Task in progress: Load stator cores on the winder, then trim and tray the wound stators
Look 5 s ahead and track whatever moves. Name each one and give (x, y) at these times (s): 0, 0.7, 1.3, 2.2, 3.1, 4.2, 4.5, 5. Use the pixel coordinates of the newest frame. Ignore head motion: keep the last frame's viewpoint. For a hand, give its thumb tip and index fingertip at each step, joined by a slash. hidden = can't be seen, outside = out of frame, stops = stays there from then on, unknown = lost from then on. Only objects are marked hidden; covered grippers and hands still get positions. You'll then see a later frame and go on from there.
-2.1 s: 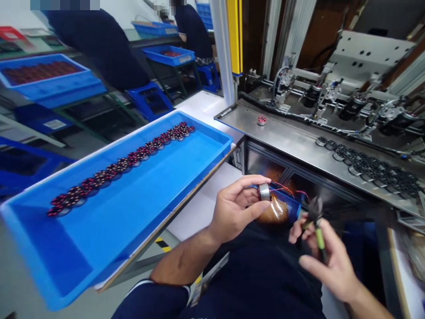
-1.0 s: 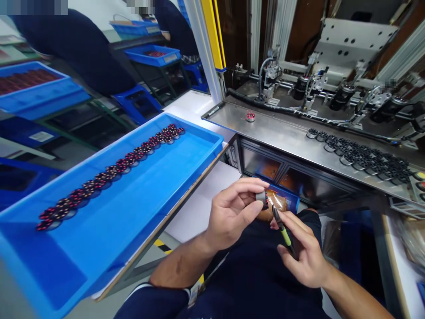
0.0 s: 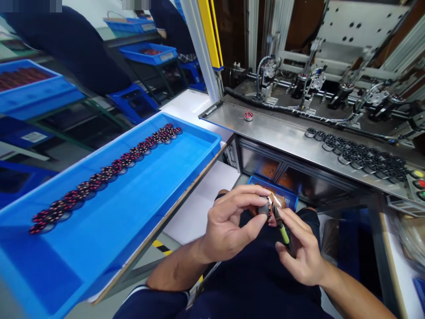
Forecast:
red wound stator: (264, 207) (264, 208) (267, 204) (267, 207) (261, 205) (245, 198) (239, 198) (155, 156)
green and black wire cutters: (282, 229) (287, 222) (299, 243) (293, 237) (300, 224) (295, 224) (290, 228) (276, 129)
left hand: (265, 217)/(269, 206) (267, 221)/(270, 210) (263, 213)/(275, 203) (262, 217)/(264, 198) (260, 222)/(248, 178) (231, 196)/(251, 177) (223, 201)/(238, 186) (156, 147)/(152, 144)
right hand: (281, 242)/(274, 211) (284, 236)/(279, 209) (301, 268)/(291, 227) (299, 266)/(288, 224) (299, 247)/(295, 213) (298, 247)/(290, 218) (297, 243)/(286, 218) (277, 135)/(279, 126)

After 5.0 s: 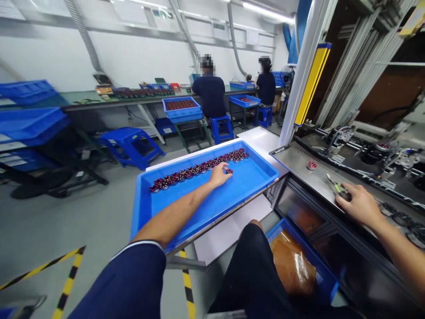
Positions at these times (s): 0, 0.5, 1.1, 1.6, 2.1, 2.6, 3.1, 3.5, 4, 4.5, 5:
green and black wire cutters: (339, 189) (334, 187) (330, 187) (346, 188) (357, 201) stops
red wound stator: (311, 166) (311, 166) (311, 166) (318, 173) (365, 296) (359, 293) (365, 304) (352, 301) (368, 314) (361, 302) (358, 312)
right hand: (339, 195)/(342, 186) (334, 193)/(336, 186) (332, 193)/(333, 188) (342, 190)/(347, 184) outside outside outside outside outside outside outside

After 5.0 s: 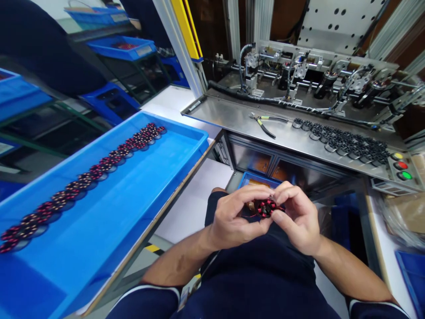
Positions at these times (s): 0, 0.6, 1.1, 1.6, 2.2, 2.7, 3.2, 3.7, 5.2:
left hand: (273, 219)/(272, 195) (271, 220)/(271, 198) (271, 222)/(266, 194) (267, 221)/(267, 195) (267, 219)/(268, 197) (275, 234)/(275, 204) (282, 227)/(273, 196) (271, 228)/(272, 194) (280, 230)/(269, 199)
right hand: (273, 212)/(279, 208) (282, 195)/(281, 204) (275, 210)/(276, 216) (278, 214)/(277, 216) (274, 224)/(271, 225) (272, 235)/(270, 219) (283, 215)/(281, 214) (283, 204)/(279, 211) (281, 199)/(279, 215)

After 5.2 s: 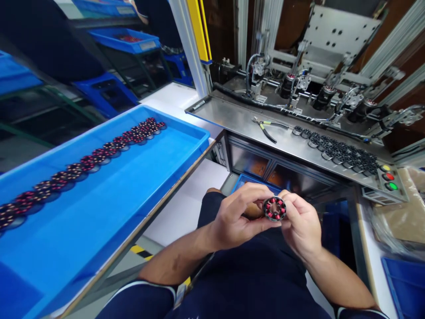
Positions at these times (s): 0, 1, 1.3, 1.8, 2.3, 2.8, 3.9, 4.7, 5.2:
red wound stator: (274, 209) (271, 208) (277, 210) (278, 206) (275, 219) (267, 212) (281, 202) (271, 187) (285, 202)
left hand: (281, 229)/(274, 198) (268, 232)/(270, 207) (275, 213)/(281, 210) (276, 216)/(277, 202) (261, 201)/(286, 240) (246, 201)/(264, 195) (279, 234)/(274, 187) (274, 206)/(269, 182) (279, 227)/(277, 178)
right hand: (283, 200)/(280, 215) (285, 207)/(281, 212) (289, 215)/(286, 214) (289, 211)/(285, 211) (293, 218)/(285, 220) (287, 206)/(282, 216) (301, 196)/(298, 209) (277, 200)/(274, 218) (288, 215)/(275, 200)

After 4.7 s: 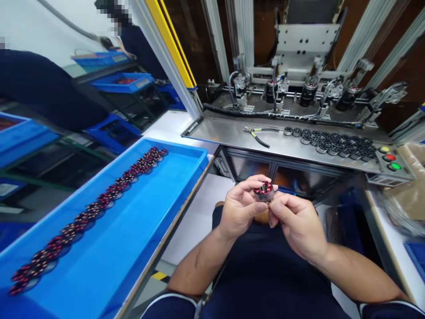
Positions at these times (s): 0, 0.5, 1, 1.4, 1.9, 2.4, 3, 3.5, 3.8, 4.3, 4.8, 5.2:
green and black wire cutters: (257, 134) (257, 134) (257, 134) (257, 134) (257, 134) (257, 134) (257, 134) (257, 134) (257, 134) (255, 134) (277, 143) (274, 223)
red wound stator: (264, 192) (278, 204) (268, 199) (265, 200) (265, 214) (258, 204) (262, 206) (259, 215) (229, 209) (217, 198) (223, 197) (244, 194)
left hand: (268, 209)/(261, 188) (277, 229)/(267, 183) (278, 208)/(276, 190) (264, 202)/(274, 191) (266, 221)/(270, 208) (264, 218)/(262, 195) (268, 220)/(265, 196) (262, 226)/(263, 206) (236, 222)/(233, 199) (224, 209)/(216, 191) (230, 209)/(222, 190) (251, 204)/(243, 186)
right hand: (270, 204)/(272, 221) (280, 216)/(270, 204) (291, 210)/(291, 189) (276, 200)/(271, 204) (286, 209)/(286, 203) (298, 215)/(296, 211) (283, 212)/(279, 216) (274, 216)/(269, 217) (267, 169)/(266, 163) (255, 141)/(259, 131) (277, 152)/(267, 151) (273, 250)/(264, 215)

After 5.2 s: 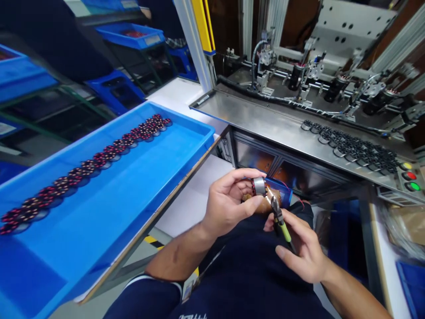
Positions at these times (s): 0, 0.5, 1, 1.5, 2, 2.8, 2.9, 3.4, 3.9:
green and black wire cutters: (281, 222) (276, 217) (276, 222) (275, 219) (276, 218) (280, 218) (278, 221) (276, 223) (286, 214)
red wound stator: (258, 186) (255, 186) (256, 192) (257, 191) (259, 194) (257, 195) (258, 195) (258, 197) (261, 197)
left hand: (264, 198)/(259, 176) (261, 199)/(256, 177) (258, 195)/(258, 185) (258, 197)/(259, 187) (260, 203)/(262, 192) (260, 203)/(261, 192) (260, 202)/(260, 192) (260, 203)/(262, 194) (262, 210)/(264, 195)
right hand: (275, 249)/(273, 211) (275, 233)/(270, 206) (275, 239)/(268, 207) (275, 232)/(270, 205) (275, 233)/(270, 201) (277, 231)/(273, 204) (277, 235)/(272, 205) (276, 236)/(269, 207) (282, 228)/(281, 201)

